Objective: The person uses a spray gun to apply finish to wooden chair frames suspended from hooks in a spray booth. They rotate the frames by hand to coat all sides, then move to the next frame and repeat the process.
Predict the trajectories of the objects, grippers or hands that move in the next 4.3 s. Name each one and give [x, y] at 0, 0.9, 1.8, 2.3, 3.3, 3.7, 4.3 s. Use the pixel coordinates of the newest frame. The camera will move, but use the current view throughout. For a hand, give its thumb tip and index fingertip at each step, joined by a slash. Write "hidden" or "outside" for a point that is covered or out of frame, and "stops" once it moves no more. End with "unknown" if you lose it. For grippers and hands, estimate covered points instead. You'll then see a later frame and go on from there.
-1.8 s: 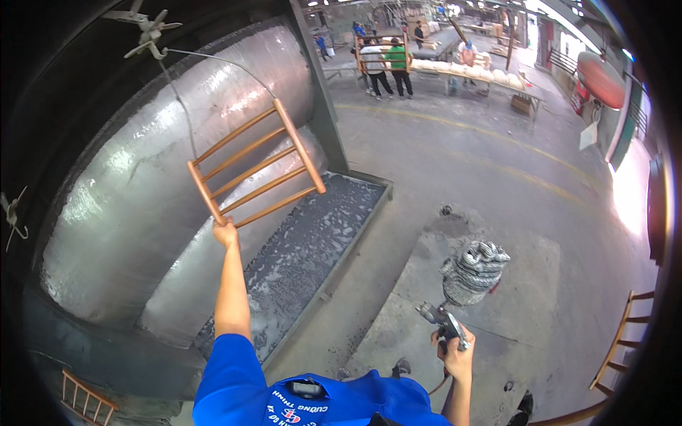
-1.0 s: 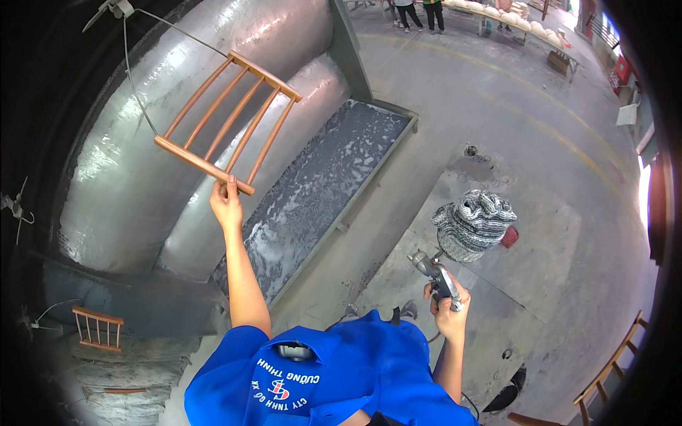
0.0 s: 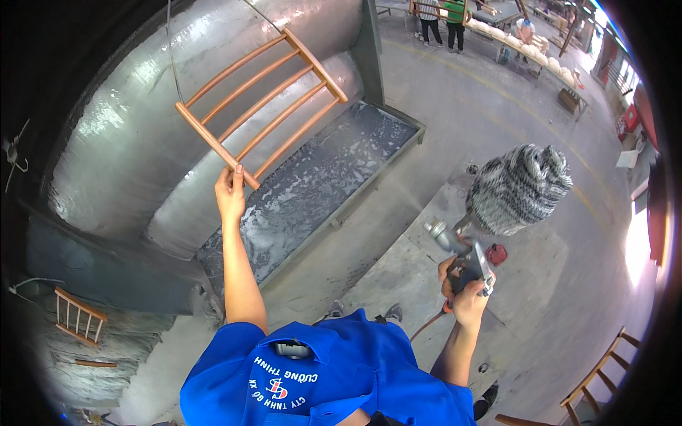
wooden slatted chair frame: [262, 106] [249, 104] [250, 99] [247, 102] [245, 105] [243, 103] [234, 117]
spray gun with knit-covered cup: [469, 247] outside outside outside [219, 55] [251, 20] [350, 185]
metal wire hanger: [173, 53] [176, 67] [188, 65] [181, 71] [175, 76] [182, 86] [216, 34]
left hand: [239, 166]/[243, 171] [265, 158]/[260, 162] [272, 151]/[266, 154] [267, 156]/[263, 156] [264, 155]/[261, 155] [262, 159]/[258, 159] [230, 171]/[229, 167]
right hand: [483, 287]/[456, 242] outside/[413, 1] outside outside [198, 62]/[275, 56] [229, 52]/[295, 43] [336, 218]/[350, 184]

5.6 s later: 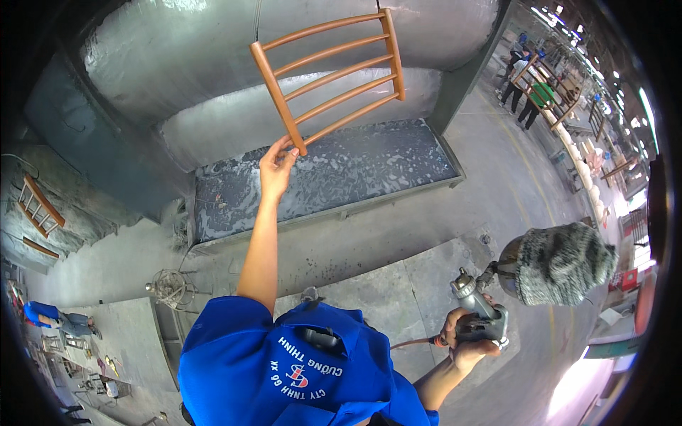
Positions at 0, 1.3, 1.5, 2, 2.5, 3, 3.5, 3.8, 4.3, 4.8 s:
wooden slatted chair frame: [332, 77] [342, 87] [339, 87] [338, 84] [299, 81] [302, 82] [352, 91] [320, 77] [294, 65] [230, 88]
spray gun with knit-covered cup: [485, 298] [496, 274] [497, 294] [503, 337] [489, 331] [481, 333] [515, 348] [494, 328] [504, 309] [601, 217]
metal wire hanger: [258, 19] [261, 25] [259, 28] [262, 35] [216, 12] [215, 15] [292, 3] outside [172, 26] [165, 50]
left hand: [296, 150]/[290, 137] [370, 172]/[366, 166] [370, 168]/[367, 162] [339, 139]/[340, 131] [225, 39]/[230, 34] [227, 40]/[231, 38] [321, 29]/[318, 31] [351, 21]/[347, 19] [168, 9]/[171, 6] [164, 20]/[172, 17]
right hand: [498, 355]/[473, 290] [497, 324]/[488, 262] [502, 347]/[487, 281] [510, 391]/[495, 327] [505, 375]/[471, 325] [501, 365]/[470, 327] [515, 400]/[514, 337] [500, 377]/[489, 318] [510, 351]/[497, 298] [629, 314]/[588, 208]

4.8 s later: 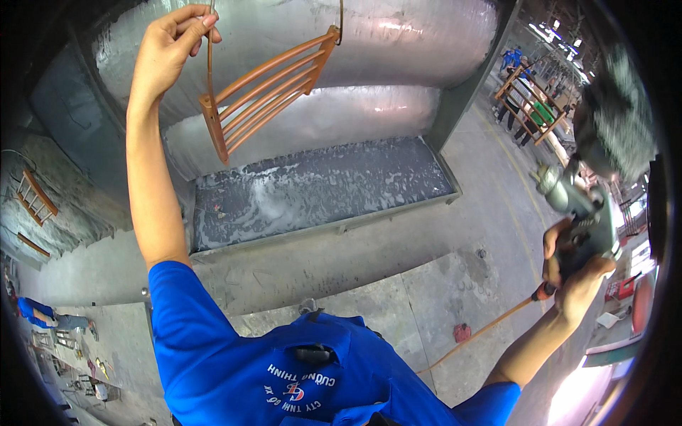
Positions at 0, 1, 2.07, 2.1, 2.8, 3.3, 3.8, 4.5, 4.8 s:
wooden slatted chair frame: [269, 92] [264, 87] [294, 127] [296, 127] [261, 119] [252, 118] [245, 122] [232, 104] [239, 101]
spray gun with knit-covered cup: [584, 202] [483, 99] [438, 305] [440, 305] [492, 265] [449, 236] [433, 220] [465, 262] [456, 267]
metal wire hanger: [210, 48] [200, 52] [254, 39] [252, 38] [215, 33] [215, 46] [217, 53] [241, 48] [270, 37]
left hand: [215, 18]/[219, 18] [200, 33]/[206, 33] [268, 22]/[267, 2] [269, 19]/outside [226, 22]/[230, 4] [213, 18]/[227, 6] [209, 18]/[225, 9] [234, 17]/[232, 17] [260, 7]/[257, 10]
right hand: [618, 272]/[574, 199] [524, 109]/[483, 128] [463, 324]/[423, 298] [461, 321]/[424, 295] [516, 303]/[474, 256] [450, 268]/[435, 229] [436, 251]/[420, 215] [491, 307]/[453, 253] [474, 299]/[444, 260]

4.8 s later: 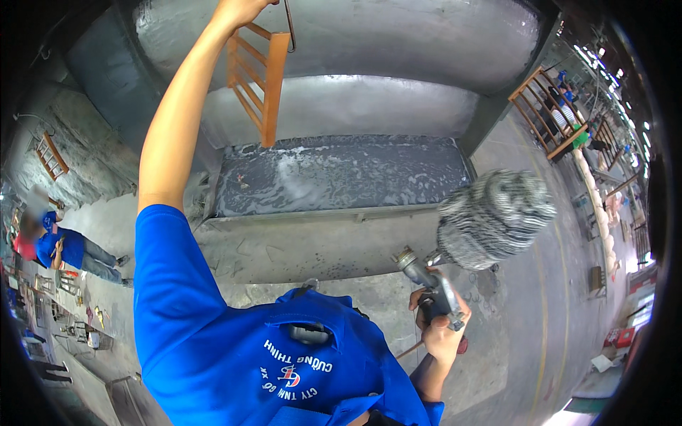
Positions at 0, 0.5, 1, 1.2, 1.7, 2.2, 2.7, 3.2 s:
wooden slatted chair frame: [256, 83] [248, 79] [246, 62] [242, 58] [213, 69] [185, 96] [197, 90] [205, 92]
spray gun with knit-covered cup: [437, 281] [478, 256] [415, 261] [393, 255] [405, 252] [408, 254] [394, 244] [355, 247]
metal wire hanger: [290, 23] [297, 14] [288, 14] [287, 12] outside [221, 11] [238, 5] [220, 9]
left hand: outside outside outside outside outside [210, 14]/[202, 5] [136, 171]/[154, 156] [164, 184]/[191, 164]
right hand: [444, 320]/[430, 271] [492, 317]/[463, 244] [420, 296]/[408, 252] [392, 284]/[387, 250] [410, 286]/[392, 271] [413, 289]/[399, 263] [408, 277]/[390, 244] [368, 295]/[360, 235]

